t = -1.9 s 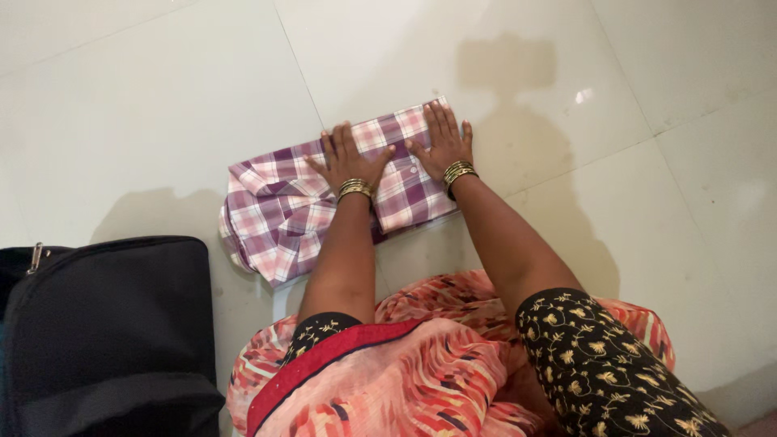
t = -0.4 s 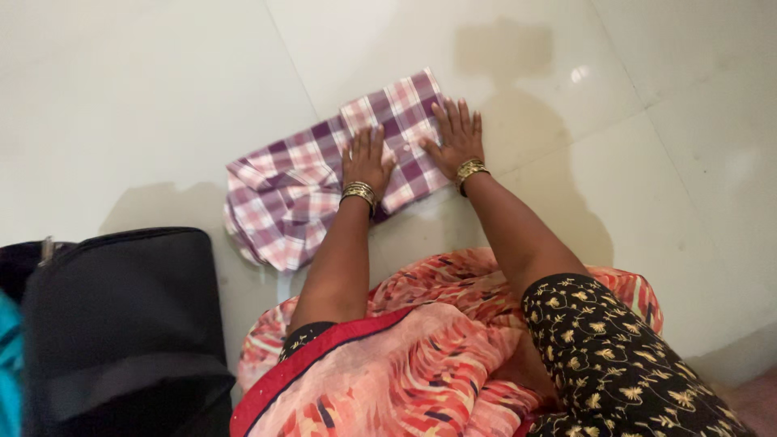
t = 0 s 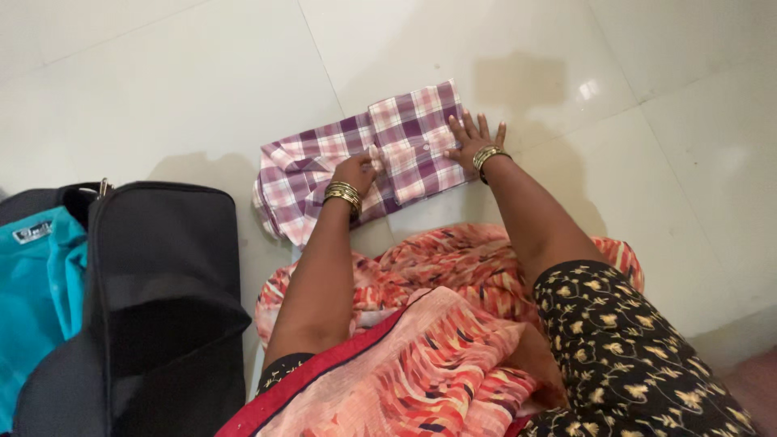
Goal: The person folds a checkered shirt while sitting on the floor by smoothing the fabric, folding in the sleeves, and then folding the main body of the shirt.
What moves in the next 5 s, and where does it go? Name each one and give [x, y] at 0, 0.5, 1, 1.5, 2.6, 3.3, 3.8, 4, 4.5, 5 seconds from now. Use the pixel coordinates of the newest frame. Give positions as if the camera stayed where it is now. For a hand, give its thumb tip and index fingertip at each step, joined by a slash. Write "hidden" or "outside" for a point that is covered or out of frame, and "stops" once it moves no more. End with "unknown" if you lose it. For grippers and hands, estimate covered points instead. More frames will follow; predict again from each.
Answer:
purple and pink checkered shirt: [364, 163] [361, 166] [361, 163] [359, 160] [355, 168] [356, 160] [349, 161] [353, 168] stops
left hand: [376, 170]/[371, 159] [372, 156]/[370, 158] [378, 156]/[373, 158] [381, 145]/[374, 158] [397, 190]/[373, 158] [399, 192]/[367, 149] [399, 194]/[379, 135] [402, 200]/[379, 137] [418, 178]/[387, 113] [418, 175]/[371, 105]
right hand: [446, 149]/[452, 116] [406, 163]/[398, 146] [397, 154]/[400, 144] [403, 154]/[403, 142] [428, 178]/[433, 181] [490, 144]/[490, 149] [441, 166]/[436, 130] [455, 168]/[452, 132] [430, 186]/[426, 125] [427, 150]/[459, 80]

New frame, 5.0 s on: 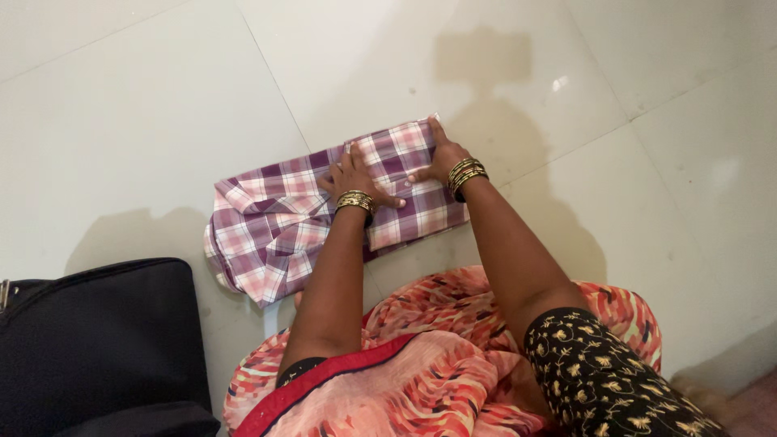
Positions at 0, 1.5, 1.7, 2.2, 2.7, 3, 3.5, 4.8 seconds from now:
purple and pink checkered shirt: [336, 206] [380, 160] [375, 166] [362, 171] [398, 164] [400, 170] [402, 167] [406, 168]
left hand: [403, 207]/[352, 144] [392, 173]/[340, 143] [398, 193]/[349, 146] [380, 201]/[344, 146] [374, 207]/[344, 149] [372, 209]/[343, 151] stops
right hand: [410, 183]/[434, 114] [409, 189]/[428, 143] [399, 182]/[421, 134] [397, 174]/[402, 135] [576, 90]/[582, 83] [502, 91]/[525, 70] [499, 139]/[523, 105] [573, 93]/[566, 83]

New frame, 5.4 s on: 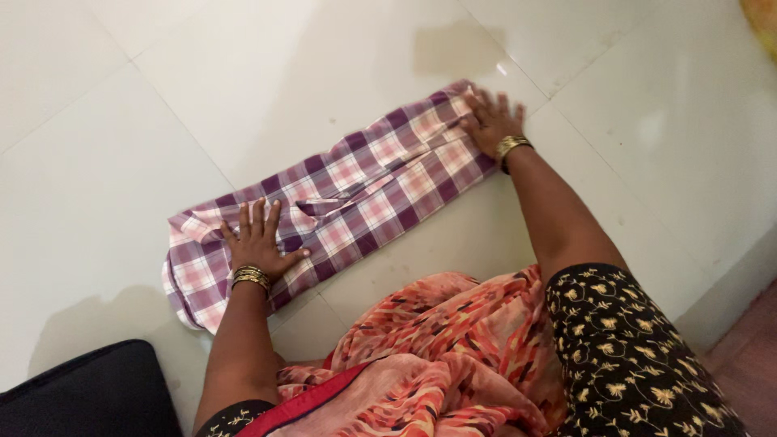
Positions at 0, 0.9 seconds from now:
purple and pink checkered shirt: [334, 204] [352, 206]
left hand: [310, 253]/[278, 203] [293, 265]/[256, 230]
right hand: [459, 123]/[464, 97] [417, 174]/[416, 142]

